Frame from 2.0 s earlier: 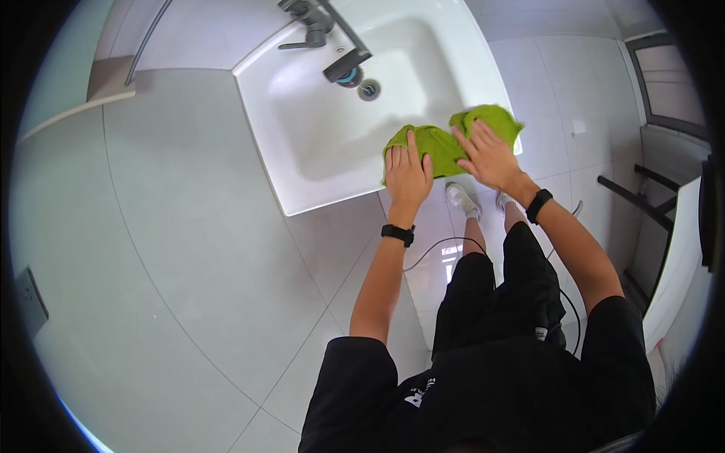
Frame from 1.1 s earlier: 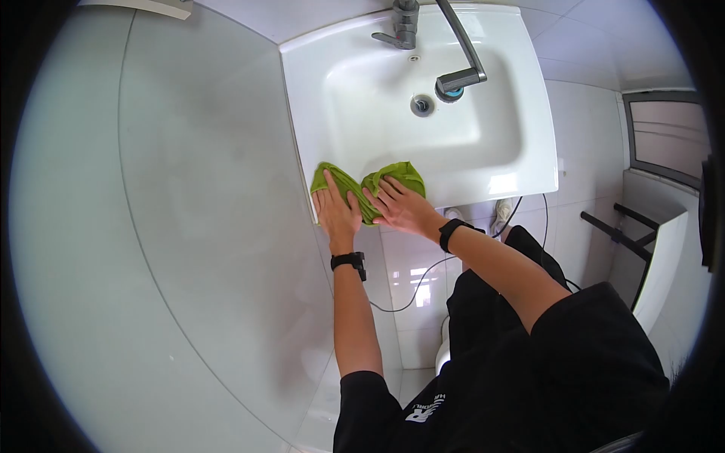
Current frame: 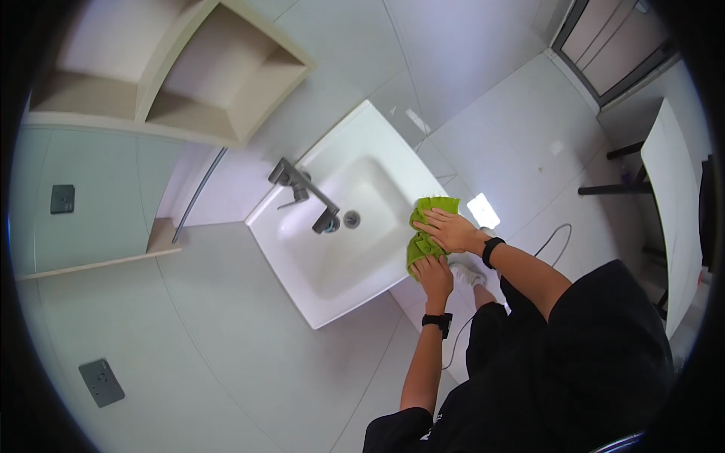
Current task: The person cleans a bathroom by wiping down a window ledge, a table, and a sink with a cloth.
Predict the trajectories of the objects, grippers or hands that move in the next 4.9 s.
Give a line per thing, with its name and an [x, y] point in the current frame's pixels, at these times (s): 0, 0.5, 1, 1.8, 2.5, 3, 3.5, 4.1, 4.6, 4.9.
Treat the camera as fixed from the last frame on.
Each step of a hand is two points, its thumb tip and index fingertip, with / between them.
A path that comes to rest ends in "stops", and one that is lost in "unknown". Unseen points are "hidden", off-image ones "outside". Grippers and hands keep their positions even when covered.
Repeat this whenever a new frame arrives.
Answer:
green cleaning cloth: [428, 234] [407, 184] [381, 153] [366, 134] [410, 174] [440, 237] [439, 225] [399, 178] [397, 173] [389, 163]
left hand: [440, 256]/[430, 255] [433, 191]/[420, 196] [410, 161]/[393, 163] [390, 144]/[373, 146] [437, 187]/[415, 182] [444, 257]/[420, 250] [439, 249]/[412, 244] [422, 182]/[396, 189] [425, 174]/[395, 181] [427, 171]/[394, 172]
right hand: [429, 238]/[414, 220] [412, 179]/[393, 164] [386, 146]/[368, 136] [374, 132]/[355, 123] [418, 173]/[399, 155] [472, 231]/[451, 223] [442, 208]/[424, 190] [391, 164]/[371, 149] [387, 158]/[364, 145] [382, 152]/[357, 141]

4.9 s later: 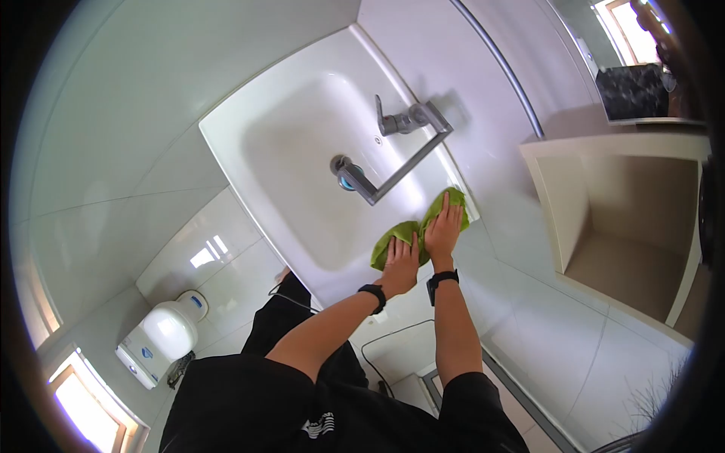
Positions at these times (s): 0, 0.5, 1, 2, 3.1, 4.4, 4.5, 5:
green cleaning cloth: [420, 230] [421, 229] [420, 225] [414, 239] [316, 279] [226, 154] [229, 157] [306, 272]
left hand: [410, 269]/[410, 236] [414, 265]/[416, 238] [421, 259]/[419, 235] [419, 265]/[408, 242] [317, 271]/[310, 248] [230, 130]/[226, 110] [232, 135]/[225, 114] [306, 272]/[298, 249]
right hand: [433, 220]/[447, 195] [433, 221]/[447, 195] [429, 214]/[435, 185] [420, 219]/[425, 198] [332, 308]/[326, 292] [231, 188]/[227, 169] [235, 191]/[231, 173] [311, 294]/[305, 277]

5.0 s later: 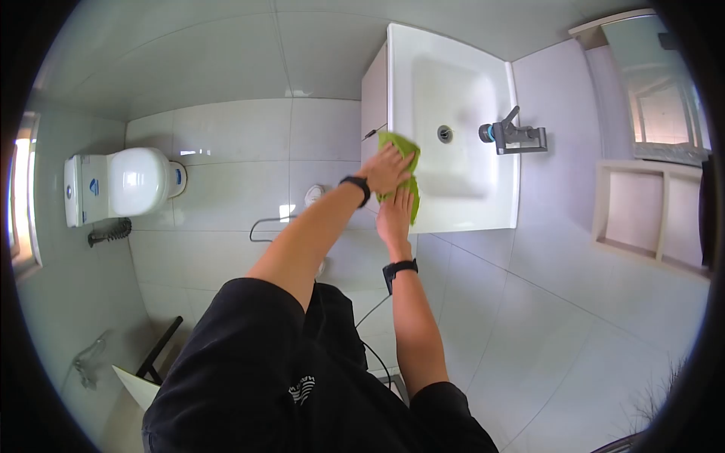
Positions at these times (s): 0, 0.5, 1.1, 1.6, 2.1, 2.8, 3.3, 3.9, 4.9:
green cleaning cloth: [402, 178] [374, 289] [140, 343] [92, 341] [60, 316] [35, 260] [31, 249] hidden hidden
left hand: [405, 177]/[412, 155] [328, 302]/[335, 296] [117, 358]/[113, 358] [92, 365]/[91, 361] [74, 349]/[76, 347] [49, 306]/[51, 305] [40, 287]/[44, 286] [33, 281]/[32, 276] unknown
right hand: [386, 201]/[394, 183] [409, 292]/[408, 278] [188, 320]/[185, 317] [84, 294]/[81, 289] [39, 260]/[39, 257] unknown

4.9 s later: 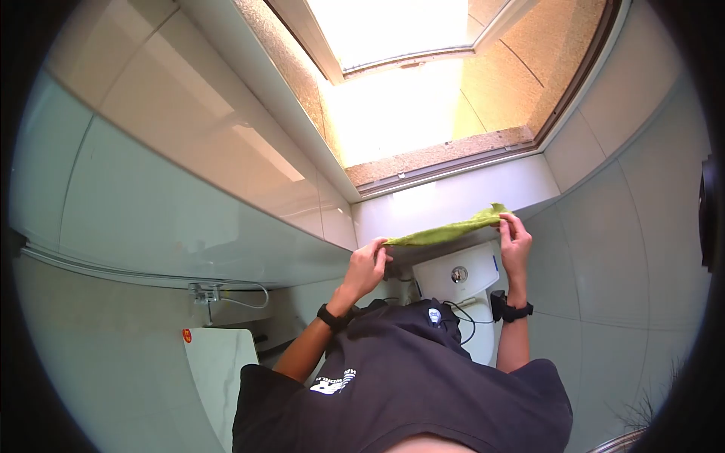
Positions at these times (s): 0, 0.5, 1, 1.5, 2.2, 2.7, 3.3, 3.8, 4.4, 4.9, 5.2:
green cleaning cloth: [446, 232] [426, 219] [395, 215] [442, 202] [524, 178] [522, 179] [471, 200] [396, 218] [451, 216] [446, 226] [379, 266]
left hand: [383, 249]/[385, 240] [387, 223]/[365, 207] [378, 224]/[359, 208] [434, 218]/[430, 196] [514, 187]/[513, 168] unknown
right hand: [502, 221]/[500, 214] [446, 203]/[451, 186] [393, 219]/[394, 199] [446, 209]/[445, 191] [529, 172]/[535, 157] [530, 170]/[534, 155] [476, 203]/[479, 181] [401, 222]/[398, 202] [458, 205]/[462, 189] [468, 208]/[468, 196] [434, 234]/[437, 228]

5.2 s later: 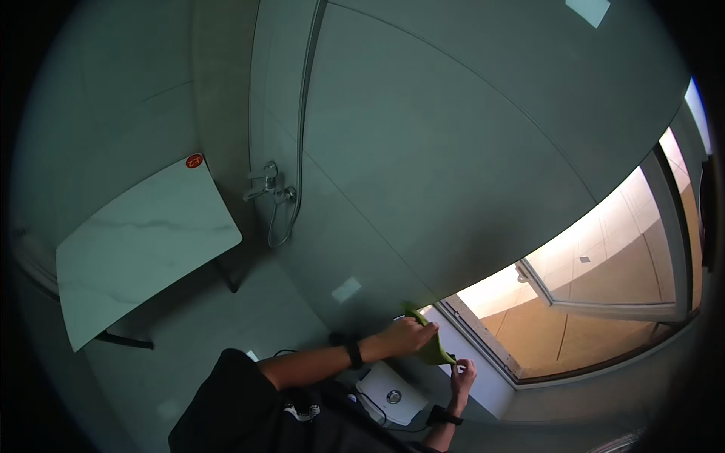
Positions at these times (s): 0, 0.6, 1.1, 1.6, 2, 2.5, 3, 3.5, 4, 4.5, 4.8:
green cleaning cloth: [431, 345] [426, 329] [467, 290] [629, 131] [619, 130] [587, 181] [499, 254] [457, 281] [402, 304] [379, 307] [266, 303]
left hand: [430, 336]/[431, 328] [366, 316]/[372, 302] [365, 265]/[372, 235] [625, 63]/[616, 16] [635, 111]/[636, 69] [603, 171]/[620, 132] [490, 246]/[497, 205] [435, 283]/[453, 273] [386, 305]/[400, 305] [351, 326]/[365, 323] [218, 297]/[219, 290]
right hand: [456, 362]/[460, 362] [498, 330]/[493, 325] [587, 281]/[595, 275] [662, 160]/[676, 156] [642, 150]/[645, 135] [590, 177]/[606, 157] [508, 248]/[524, 229] [459, 271]/[477, 260] [408, 296]/[424, 291] [383, 314]/[392, 308] [304, 312]/[312, 306]

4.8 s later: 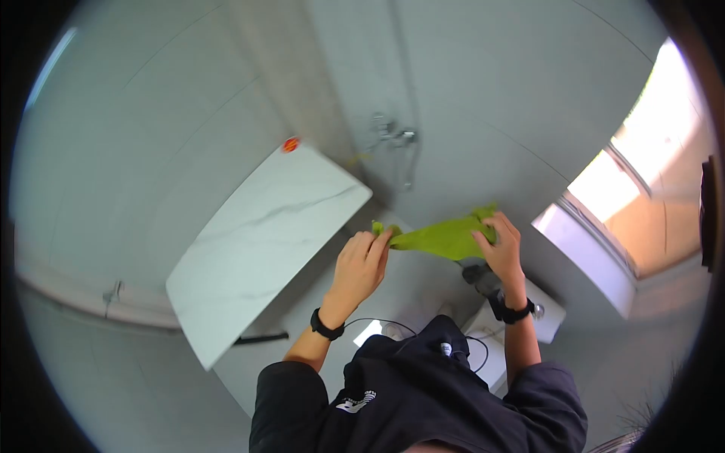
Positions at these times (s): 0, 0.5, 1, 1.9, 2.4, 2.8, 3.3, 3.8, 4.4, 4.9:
green cleaning cloth: [442, 238] [299, 348] [321, 333] [353, 225] [332, 197] [336, 203] [333, 198] stops
left hand: [389, 251]/[390, 242] [275, 372]/[270, 378] [297, 367]/[290, 364] [317, 258]/[318, 254] [306, 203]/[299, 200] [333, 215]/[323, 207] [333, 203]/[324, 196] [331, 199]/[323, 190] stops
right hand: [477, 235]/[484, 225] [328, 310]/[330, 294] [354, 278]/[351, 271] [392, 199]/[390, 197] [347, 175]/[346, 167] [341, 198]/[337, 187] [337, 196]/[333, 186] stops

